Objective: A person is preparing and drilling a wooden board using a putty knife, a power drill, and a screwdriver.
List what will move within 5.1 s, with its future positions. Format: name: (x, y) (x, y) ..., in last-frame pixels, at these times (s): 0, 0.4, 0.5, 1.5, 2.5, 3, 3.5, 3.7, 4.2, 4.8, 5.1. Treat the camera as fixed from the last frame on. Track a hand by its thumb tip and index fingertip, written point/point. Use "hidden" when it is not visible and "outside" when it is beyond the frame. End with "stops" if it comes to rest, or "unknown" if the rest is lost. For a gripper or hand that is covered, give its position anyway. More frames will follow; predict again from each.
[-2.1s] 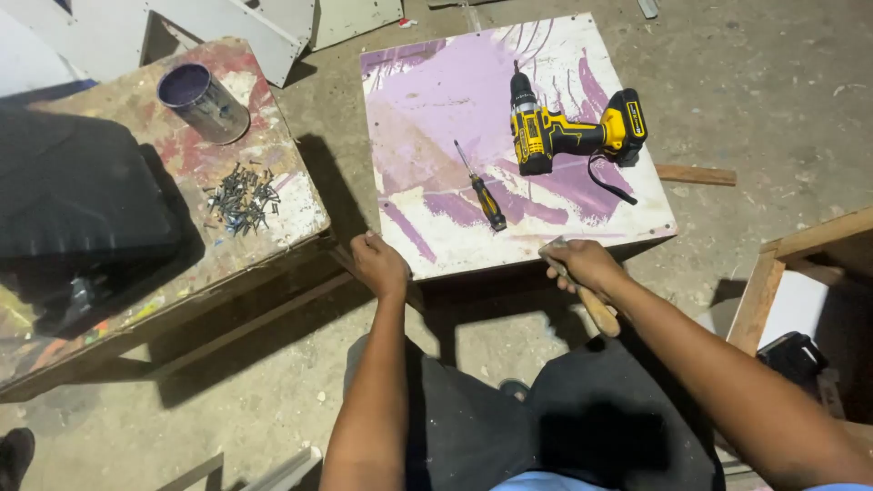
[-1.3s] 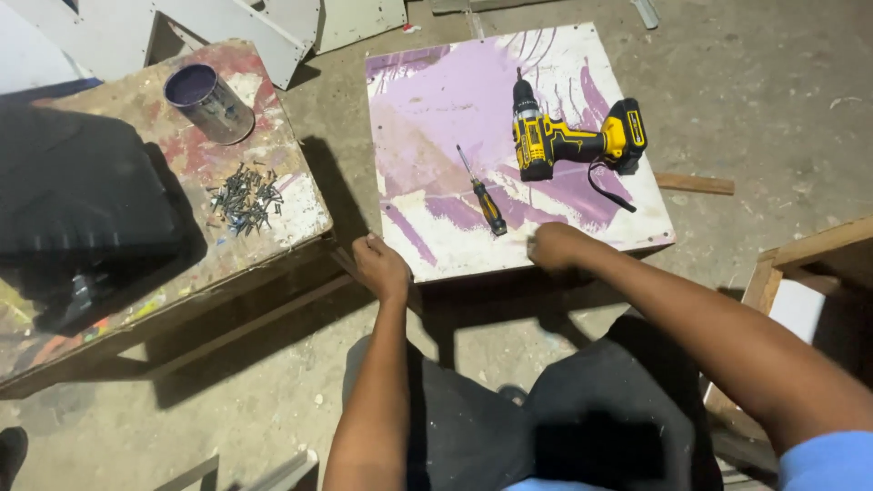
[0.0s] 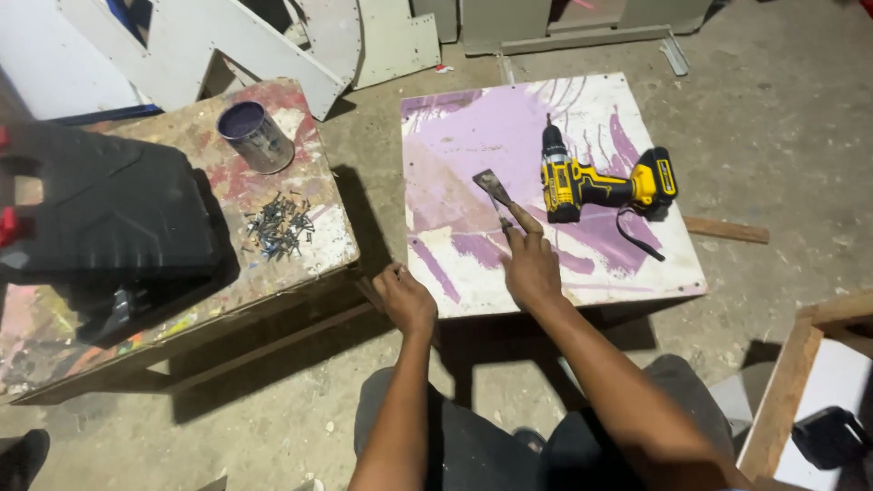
black and yellow screwdriver: (505, 224) (542, 352) (544, 369) (565, 371) (623, 366) (606, 312) (586, 282) (578, 270) stops
left hand: (404, 270)/(401, 268) (401, 283)/(399, 272) (410, 286)/(406, 273) (517, 311)/(520, 301) (561, 314)/(570, 309) (558, 304)/(569, 307) (575, 295)/(571, 287) (567, 288)/(568, 289) (568, 293)/(568, 291) (561, 296)/(568, 289) (561, 294)/(570, 288)
right hand: (501, 259)/(511, 230) (562, 366)/(553, 367) (558, 395)/(555, 379) (567, 397)/(571, 373) (634, 393)/(638, 367) (632, 332)/(625, 321) (565, 278)/(576, 271) (606, 265)/(585, 255) (573, 257)/(615, 257) stops

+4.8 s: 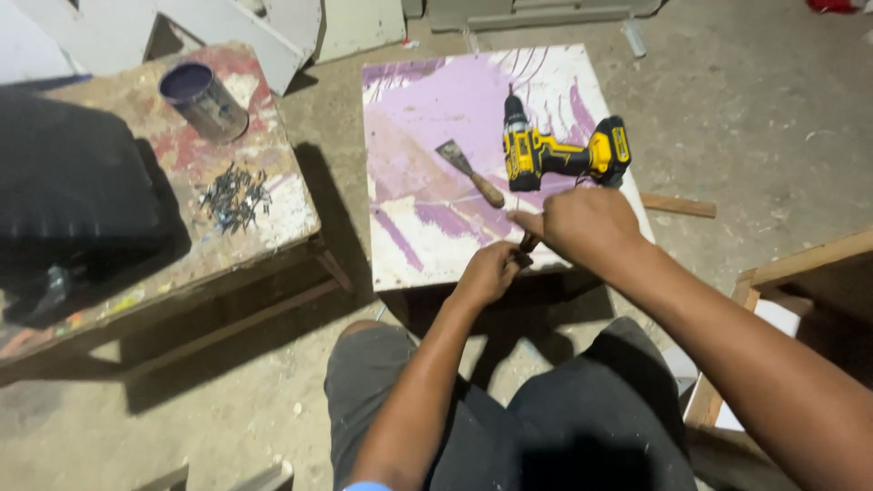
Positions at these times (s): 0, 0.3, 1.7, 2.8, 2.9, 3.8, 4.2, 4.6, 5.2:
black and yellow screwdriver: (528, 241) (527, 240) (513, 237) (440, 199) (443, 204) (434, 231) stops
yellow and black cordless drill: (555, 155) (555, 155) (555, 155) (677, 216) (691, 240) (604, 264) (600, 249) (563, 231) (562, 238)
left hand: (516, 265)/(523, 258) (516, 264)/(524, 258) (507, 256)/(513, 256) (440, 231)/(445, 243) (445, 234)/(446, 249) (433, 251)/(429, 258) (434, 253)/(431, 259) stops
right hand: (522, 220)/(563, 223) (524, 226)/(559, 221) (539, 181)/(560, 174) (651, 221)/(665, 205) (666, 251)/(674, 238) (593, 283)/(591, 267) (597, 268)/(603, 263) (566, 269)/(565, 249) (568, 264)/(576, 268)

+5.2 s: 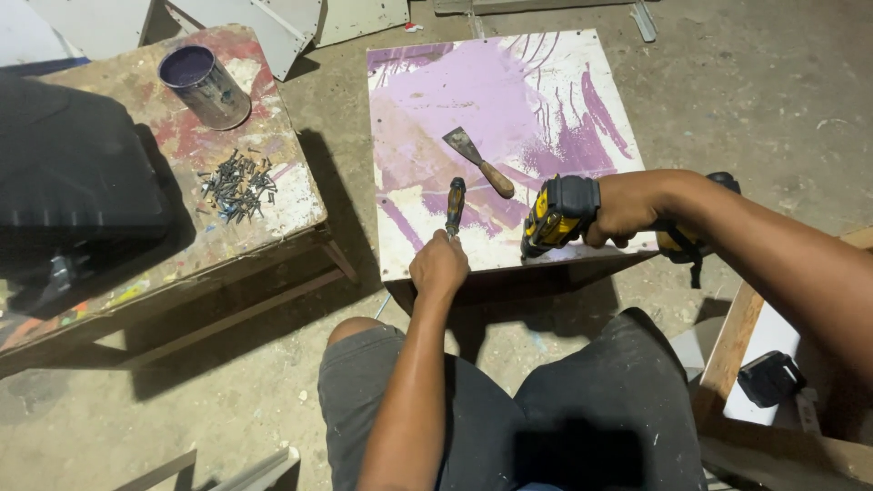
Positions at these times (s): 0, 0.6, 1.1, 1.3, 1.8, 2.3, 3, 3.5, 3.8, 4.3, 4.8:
yellow and black cordless drill: (596, 215) (598, 215) (601, 205) (598, 201) (590, 206) (582, 216) (565, 219) (664, 222) (691, 213) (637, 217) (625, 216)
left hand: (452, 240)/(449, 246) (455, 240)/(446, 244) (478, 247)/(492, 267) (478, 240)/(494, 259) (477, 241)/(493, 258) (475, 238)/(492, 257) (471, 240)/(490, 258) (490, 241)/(497, 250) (531, 255)/(537, 268) (524, 249)/(527, 266) (503, 243)/(516, 263)
right hand: (596, 245)/(604, 249) (596, 245)/(598, 247) (596, 236)/(593, 231) (583, 231)/(590, 225) (581, 237)/(586, 231) (578, 251)/(591, 245) (569, 261)/(582, 238) (625, 250)/(641, 221) (669, 244)/(657, 219) (615, 253)/(617, 228) (607, 249)/(611, 233)

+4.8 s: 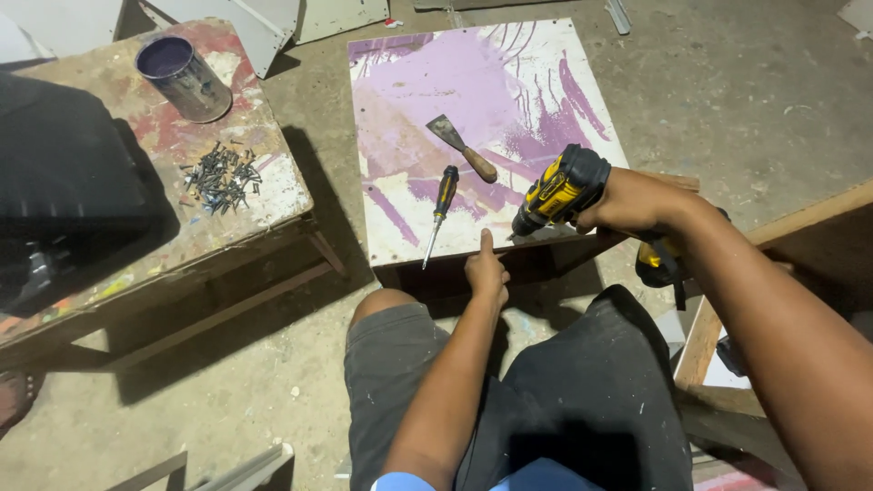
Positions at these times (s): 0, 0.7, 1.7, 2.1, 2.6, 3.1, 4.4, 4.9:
black and yellow screwdriver: (442, 209) (442, 209) (442, 209) (442, 209) (442, 209) (453, 197) (752, 218) (675, 198)
yellow and black cordless drill: (597, 199) (572, 194) (625, 191) (667, 177) (600, 133) (532, 94) (517, 92) (517, 92)
left hand: (485, 232)/(499, 252) (484, 235)/(500, 252) (479, 232)/(493, 246) (508, 242)/(515, 258) (511, 254)/(513, 266) (458, 213)/(442, 211) (547, 244)/(549, 229) (604, 230)/(614, 224)
right hand: (581, 230)/(585, 217) (567, 223)/(561, 222) (594, 221)/(615, 194) (647, 197)/(646, 166) (580, 138)/(580, 140) (541, 91)/(530, 102) (786, 205)/(802, 200) (681, 176)/(699, 179)

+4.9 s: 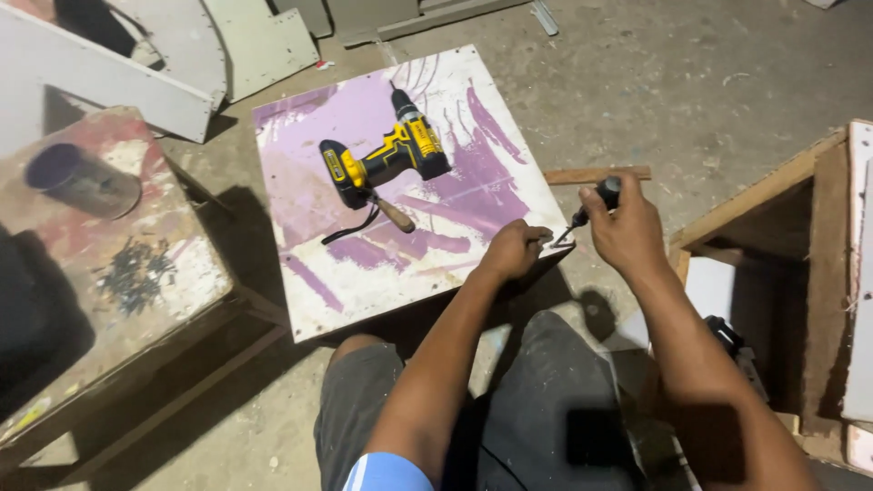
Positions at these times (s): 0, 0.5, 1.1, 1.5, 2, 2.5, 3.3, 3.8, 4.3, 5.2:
black and yellow screwdriver: (584, 213) (589, 207) (588, 209) (592, 207) (575, 222) (568, 216) (570, 211) (565, 202) (570, 215) (559, 216)
right hand: (585, 191)/(606, 188) (598, 183)/(611, 178) (599, 181)/(612, 176) (605, 172)/(622, 170) (566, 218)/(573, 202) (571, 194)/(570, 195) (603, 206)/(572, 199) (572, 196)/(565, 182) (571, 194)/(594, 189) (553, 207)/(562, 199)

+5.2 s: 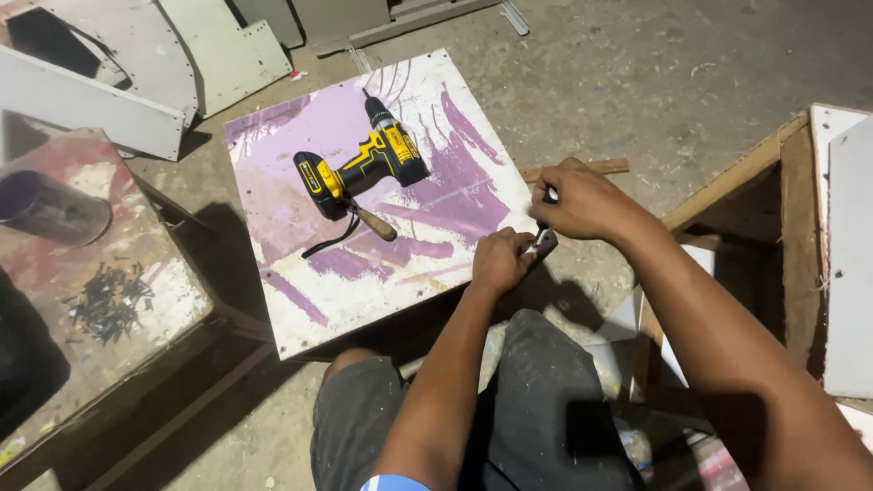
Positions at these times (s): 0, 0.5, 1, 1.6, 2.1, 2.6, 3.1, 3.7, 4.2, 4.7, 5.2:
wooden-handled putty knife: (368, 218) (368, 218) (368, 218) (364, 223) (360, 227) (495, 286) (508, 275) stops
black and yellow screwdriver: (544, 220) (552, 213) (553, 213) (565, 223) (562, 228) (556, 221) (561, 220) (558, 214) stops
left hand: (532, 259)/(533, 246) (532, 259)/(532, 244) (531, 259)/(529, 244) (403, 219)/(401, 203) (383, 240)/(359, 235) (490, 299)/(487, 289) (506, 281)/(495, 282) (506, 295)/(502, 305) stops
right hand: (536, 211)/(546, 202) (549, 201)/(559, 188) (551, 206)/(562, 191) (565, 210)/(572, 186) (558, 210)/(572, 185) (560, 200)/(569, 190) (561, 205)/(584, 201) (561, 181)/(585, 177) (565, 189)/(582, 183) (561, 185)/(570, 182) (560, 181)/(565, 173)

